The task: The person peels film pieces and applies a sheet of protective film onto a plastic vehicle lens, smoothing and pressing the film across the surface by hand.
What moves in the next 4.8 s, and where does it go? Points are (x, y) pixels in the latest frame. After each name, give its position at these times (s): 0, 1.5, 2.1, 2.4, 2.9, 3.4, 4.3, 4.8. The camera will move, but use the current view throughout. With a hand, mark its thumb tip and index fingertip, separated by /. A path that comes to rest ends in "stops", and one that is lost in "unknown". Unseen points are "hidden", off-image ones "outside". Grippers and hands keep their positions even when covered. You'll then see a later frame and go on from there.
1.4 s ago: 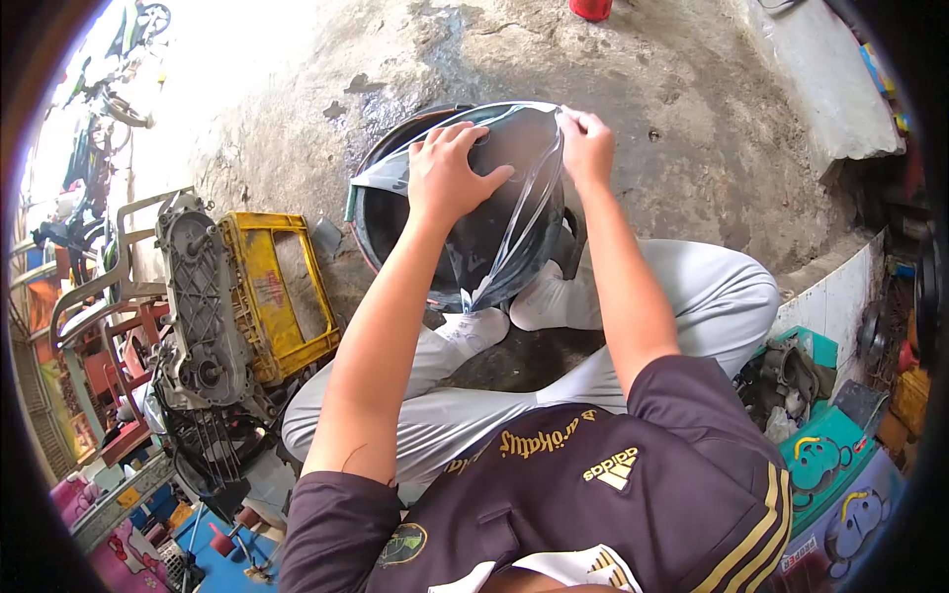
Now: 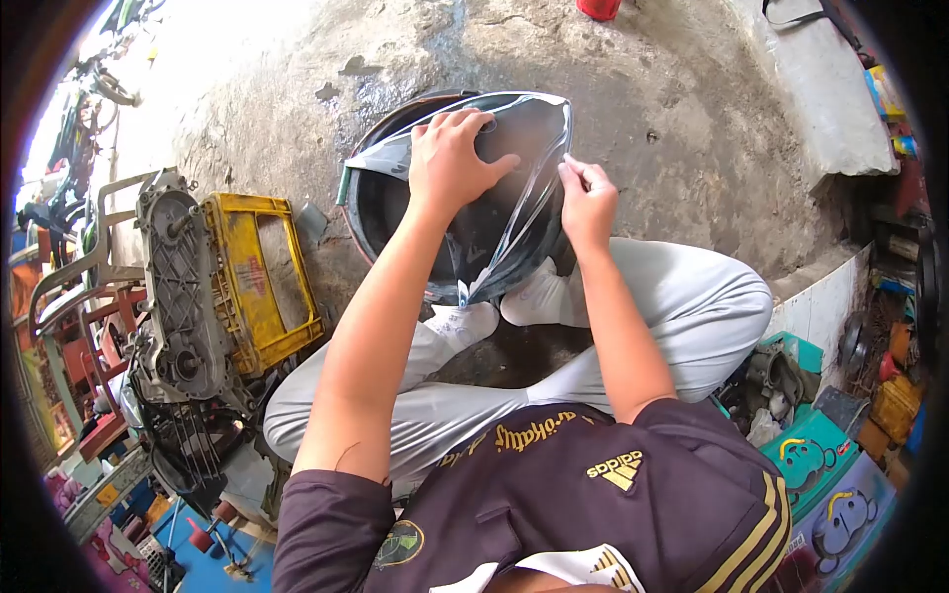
small gray piece of film: (565, 162) (708, 117) (587, 45) (410, 66) (470, 116) (456, 141) (416, 114) (446, 134)
left hand: (513, 161)/(489, 118) (484, 129)/(460, 63) (458, 202)/(404, 80) (367, 143)/(339, 63) (446, 107)/(447, 65) (439, 135)/(439, 125) (398, 133)/(400, 123) (437, 156)/(431, 137)
right hand: (562, 163)/(566, 156) (719, 127)/(701, 95) (643, 13)/(588, 21) (433, 14)/(425, 28) (487, 64)/(459, 92) (476, 171)/(460, 147) (431, 122)/(432, 117) (461, 145)/(468, 139)

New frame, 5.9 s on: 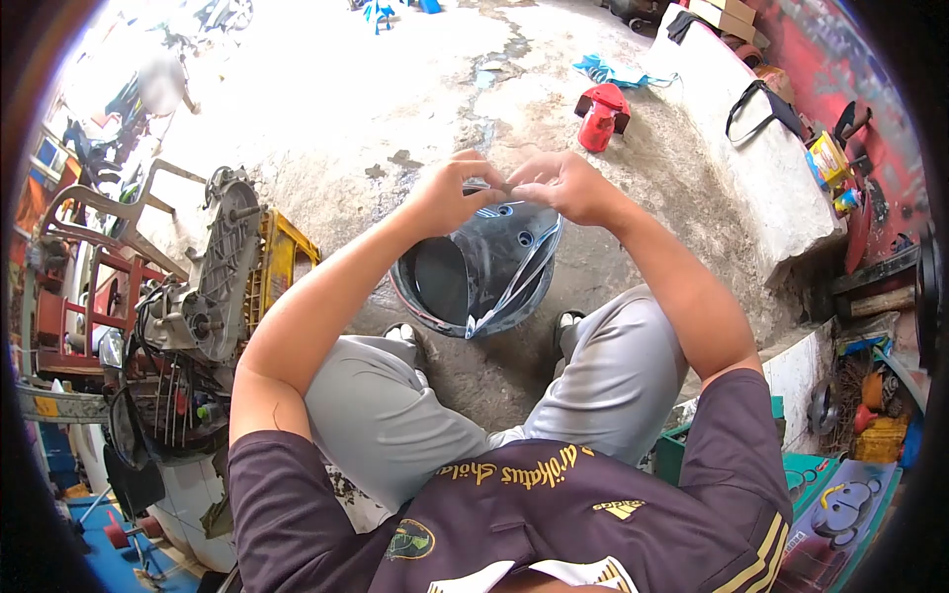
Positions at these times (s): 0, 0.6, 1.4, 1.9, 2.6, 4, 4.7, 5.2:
small gray piece of film: (507, 188) (510, 191) (512, 189) (513, 189) (513, 178) (522, 148) (539, 146) (545, 150)
left hand: (498, 198)/(494, 188) (501, 203)/(499, 192) (505, 202)/(507, 192) (500, 200)/(506, 193) (506, 189)/(503, 183) (515, 147)/(518, 152) (529, 142)/(534, 153) (537, 149)/(530, 160)
right hand: (519, 195)/(513, 185) (521, 199)/(517, 196) (526, 206)/(519, 200) (526, 210)/(521, 202) (524, 192)/(525, 186) (525, 164)/(522, 151) (530, 165)/(530, 137) (535, 172)/(537, 142)

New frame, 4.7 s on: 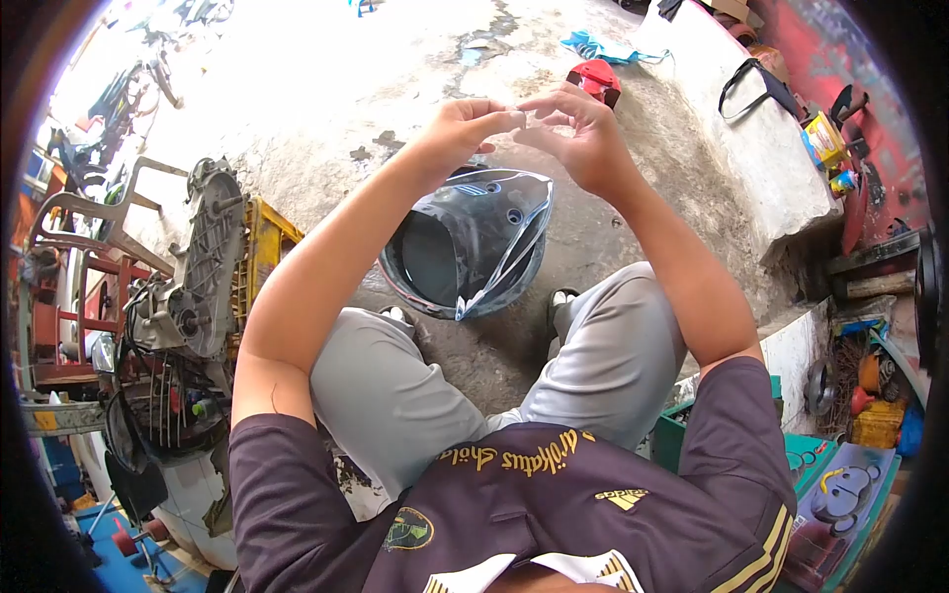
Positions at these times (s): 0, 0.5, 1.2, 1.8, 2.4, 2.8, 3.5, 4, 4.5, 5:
small gray piece of film: (526, 119) (533, 122) (532, 121) (535, 113) (537, 106) (540, 114) (627, 162) (557, 208) (546, 216) (544, 217)
left hand: (515, 115)/(521, 126) (524, 122)/(517, 133) (521, 123)/(522, 122) (513, 112)/(521, 114) (498, 96)/(528, 105) (490, 85)/(528, 115) (523, 206)/(500, 169) (520, 239)/(501, 184) stops
right hand: (517, 138)/(516, 109) (522, 145)/(524, 114) (529, 140)/(524, 114) (533, 137)/(531, 107) (541, 118)/(534, 100) (546, 124)/(540, 107) (628, 166)/(623, 154) (555, 208)/(560, 206) (546, 220)/(548, 214) (549, 220)/(548, 212)

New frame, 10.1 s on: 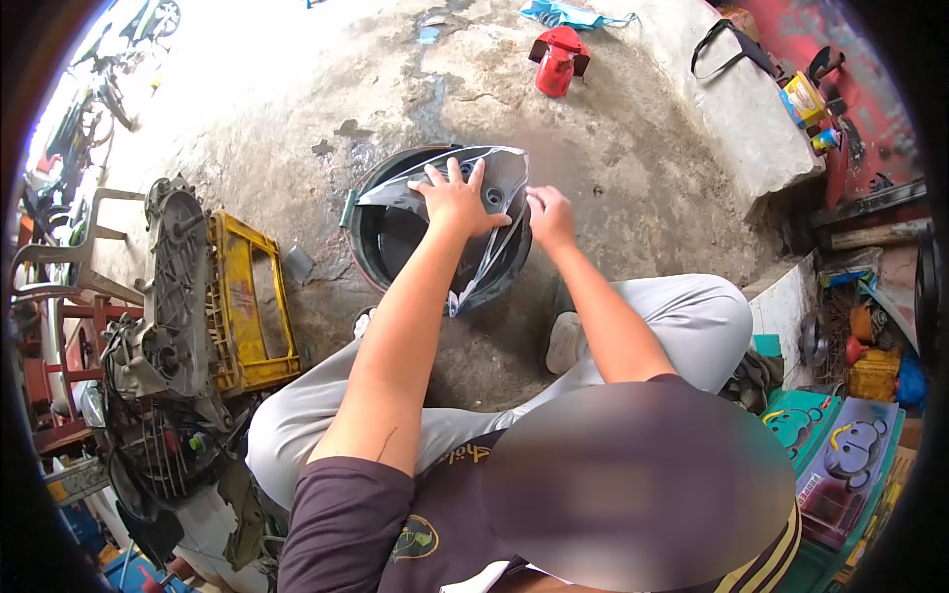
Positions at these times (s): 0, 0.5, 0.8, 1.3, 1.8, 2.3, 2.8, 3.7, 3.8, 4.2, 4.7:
small gray piece of film: (528, 194) (530, 191) (530, 192) (529, 197) (530, 189) (531, 187) (528, 198) (530, 195) (530, 186) (530, 177) (528, 158)
right hand: (530, 193)/(527, 188) (532, 195)/(529, 190) (533, 198)/(532, 194) (530, 200)/(531, 195) (531, 193)/(530, 186) (531, 190)/(530, 184) (532, 197)/(530, 192) (531, 196)/(531, 192) (530, 188)/(531, 182) (530, 178)/(531, 178) (529, 161)/(528, 158)

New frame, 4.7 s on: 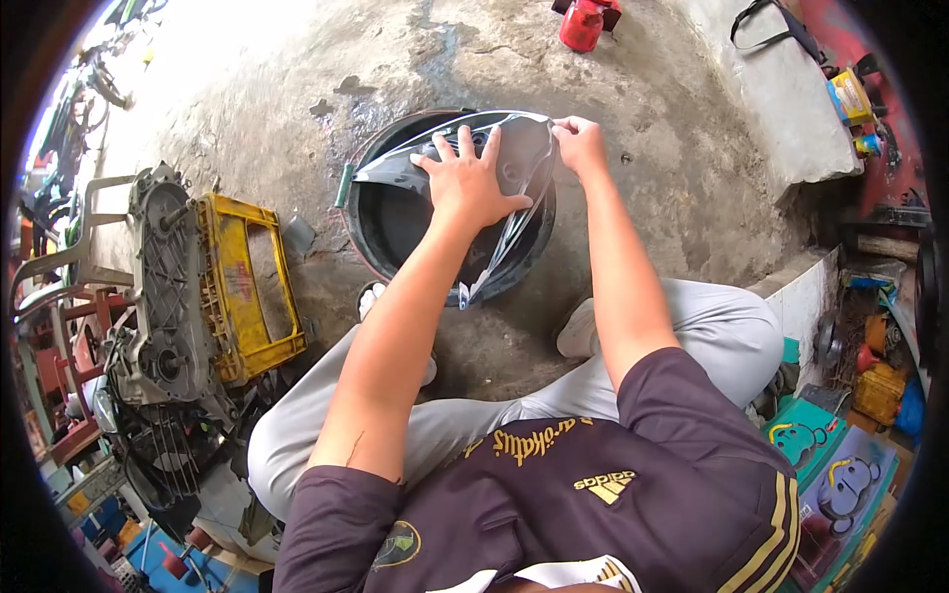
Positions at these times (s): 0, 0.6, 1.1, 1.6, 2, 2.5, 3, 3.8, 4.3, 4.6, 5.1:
small gray piece of film: (552, 125) (553, 135) (554, 126) (556, 143) (555, 141) (555, 150) (556, 151) (554, 131) (554, 145) (554, 132) (553, 147)
right hand: (553, 128)/(552, 124) (553, 138)/(552, 138) (555, 127)/(553, 126) (557, 140)/(554, 139) (556, 140)/(554, 138) (556, 151)/(555, 149) (556, 150)/(555, 149) (553, 131)/(552, 130) (556, 145)/(555, 142) (554, 131)/(555, 132) (557, 143)/(557, 143)

